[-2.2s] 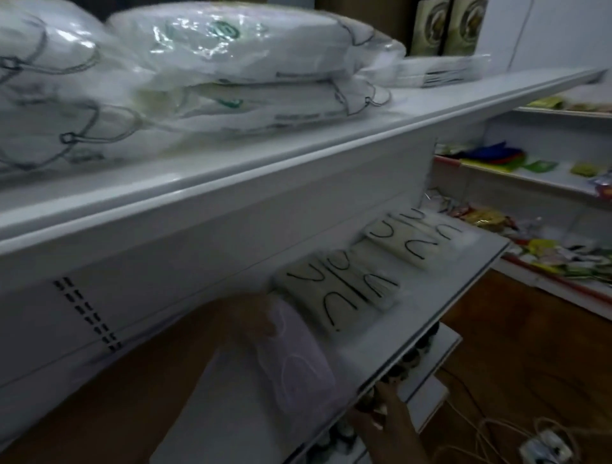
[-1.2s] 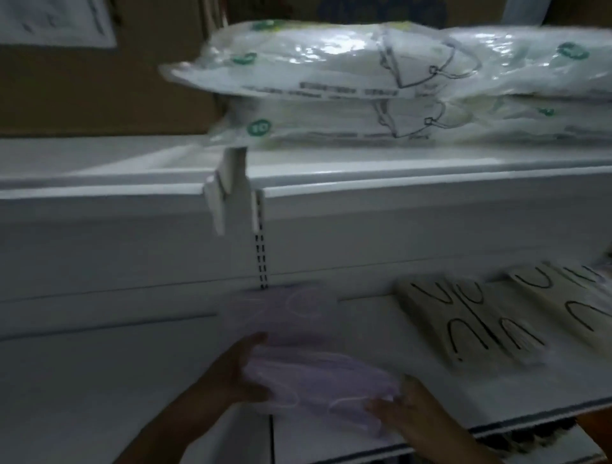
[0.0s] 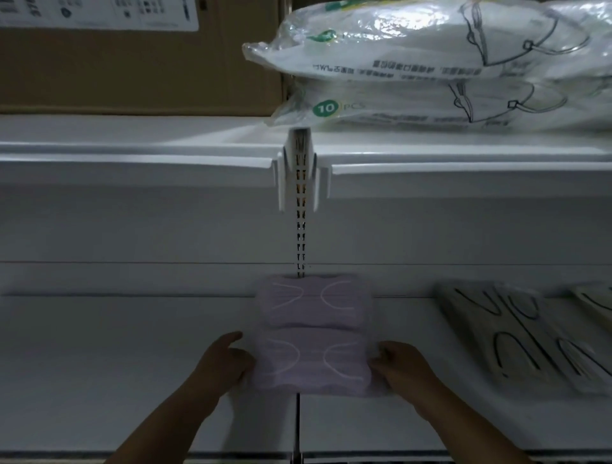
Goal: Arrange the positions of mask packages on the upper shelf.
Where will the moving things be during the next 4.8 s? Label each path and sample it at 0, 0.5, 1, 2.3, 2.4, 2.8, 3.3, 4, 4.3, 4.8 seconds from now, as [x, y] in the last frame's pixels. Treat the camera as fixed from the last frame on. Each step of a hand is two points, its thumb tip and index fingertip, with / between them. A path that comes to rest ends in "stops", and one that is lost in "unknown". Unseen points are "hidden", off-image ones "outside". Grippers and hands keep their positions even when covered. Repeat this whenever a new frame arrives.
left hand: [246, 367]/[240, 339] [288, 416]/[286, 368] [284, 301]/[289, 279] [299, 375]/[288, 349] [291, 331]/[283, 327] [297, 296]/[307, 279] [300, 341]/[299, 304] [300, 372]/[292, 343] [294, 299]/[294, 275] [280, 290]/[287, 280]
right hand: [373, 363]/[371, 363] [350, 423]/[354, 354] [342, 310]/[342, 282] [338, 393]/[348, 366] [342, 347]/[345, 317] [331, 306]/[325, 286] [334, 315]/[336, 282] [343, 384]/[347, 352] [337, 307]/[340, 281] [345, 304]/[348, 290]

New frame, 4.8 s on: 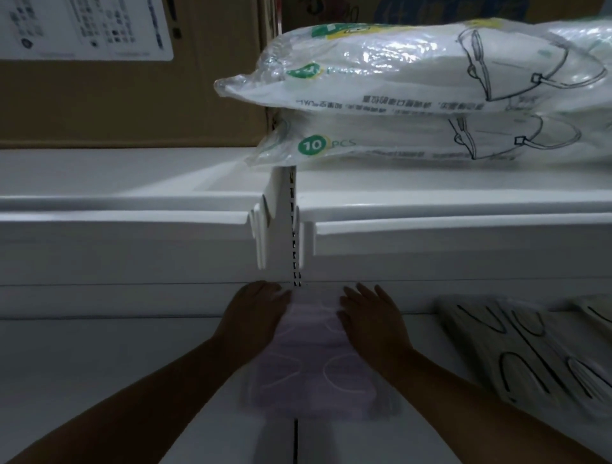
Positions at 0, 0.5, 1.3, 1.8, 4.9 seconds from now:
gray mask pack with black loops: [502, 352] [502, 352] [502, 352] [502, 352] [493, 362]
left hand: [275, 312]/[283, 302] [290, 459]/[294, 395] [246, 373]/[233, 348] [243, 367]/[242, 353] [470, 385]/[437, 317]
right hand: [344, 325]/[346, 310] [341, 462]/[344, 402] [365, 379]/[377, 341] [371, 365]/[387, 348] [530, 373]/[531, 343]

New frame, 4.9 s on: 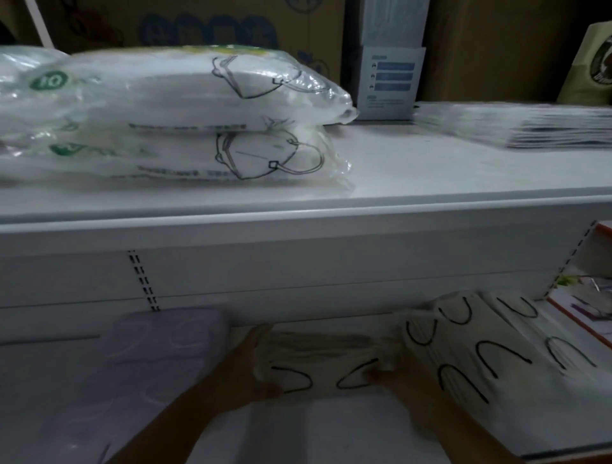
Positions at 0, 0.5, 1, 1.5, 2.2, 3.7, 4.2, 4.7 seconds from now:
gray mask pack with black loops: [323, 365] [313, 349] [305, 335] [311, 334] [308, 330] stops
gray mask pack with black loops: [442, 364] [442, 364] [442, 364] [442, 364] [442, 364] [431, 394] [442, 444] [318, 376]

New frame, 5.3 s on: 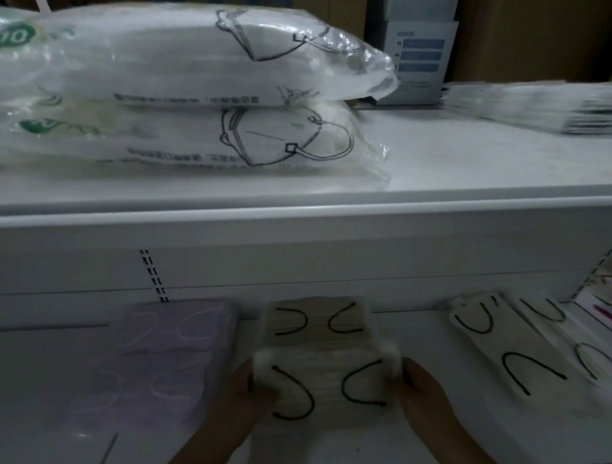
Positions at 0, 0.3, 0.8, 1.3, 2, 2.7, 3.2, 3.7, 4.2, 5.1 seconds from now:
gray mask pack with black loops: [327, 385] [321, 386] [323, 381] [319, 381] [319, 381] [319, 378] [320, 379] [325, 372] stops
white mask pack with black loops: [509, 349] [509, 349] [509, 349] [509, 349] [509, 349] [509, 349] [509, 349] [509, 349] [509, 349] [521, 341]
left hand: [281, 405]/[273, 379] [273, 384]/[248, 354] outside/[296, 397] [290, 321]/[292, 308] [290, 392]/[286, 385] [259, 375]/[248, 367] [264, 393]/[247, 361] [290, 357]/[286, 318] [480, 395]/[458, 364] [555, 356]/[517, 351]
right hand: [382, 375]/[382, 373] [383, 380]/[383, 358] [351, 418]/[364, 398] [344, 326]/[344, 303] [354, 373]/[356, 390] [369, 376]/[389, 339] [374, 379]/[386, 355] [406, 382]/[428, 353] [575, 376]/[571, 354] [555, 372]/[543, 362]

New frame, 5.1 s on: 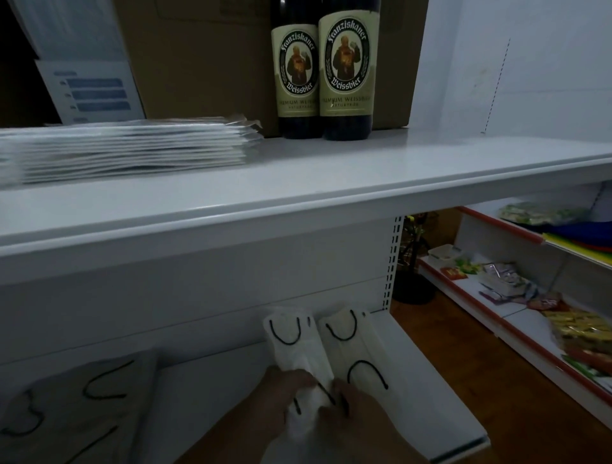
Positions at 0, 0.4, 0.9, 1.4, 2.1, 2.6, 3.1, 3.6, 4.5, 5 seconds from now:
white mask pack with black loops: [299, 368] [266, 370] [268, 419] [266, 411] [253, 378] [243, 360] [248, 357] [257, 349] [239, 354] [239, 354]
white mask pack with black loops: [358, 356] [358, 356] [358, 356] [358, 356] [358, 356] [358, 356] [358, 356] [358, 356] [351, 366] [268, 424]
left hand: [321, 380]/[307, 378] [257, 401]/[254, 361] [231, 447]/[234, 363] [230, 457]/[210, 393] [206, 396]/[194, 384] [202, 359]/[173, 360] [238, 429]/[229, 365] [255, 376]/[237, 328] [319, 375]/[270, 328] [221, 438]/[192, 398]
right hand: [318, 399]/[323, 386] [320, 376]/[335, 335] [302, 410]/[321, 375] [303, 402]/[324, 360] [297, 379]/[303, 363] [284, 340]/[301, 320] [279, 390]/[280, 352] [295, 348]/[300, 313] [368, 371]/[368, 354] [286, 424]/[290, 361]

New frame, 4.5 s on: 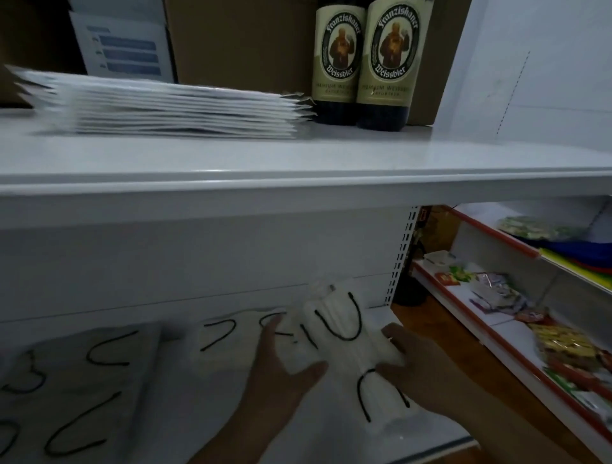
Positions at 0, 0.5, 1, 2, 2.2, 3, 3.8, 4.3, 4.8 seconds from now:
white mask pack with black loops: [356, 356] [268, 405] [277, 411] [255, 403] [254, 396] [252, 389] [249, 390] stops
left hand: [327, 361]/[280, 312] [223, 414]/[195, 373] [225, 436]/[202, 392] [198, 430]/[186, 405] [200, 406]/[158, 377] outside/[213, 407] [243, 360]/[239, 325] [211, 372]/[187, 334] [183, 420]/[172, 389]
right hand: [374, 361]/[376, 345] [292, 404]/[298, 345] [321, 421]/[344, 362] [316, 391]/[316, 381] [310, 387]/[315, 366] [281, 434]/[289, 382] [258, 357]/[263, 316] [277, 350]/[296, 312] [302, 386]/[320, 354]

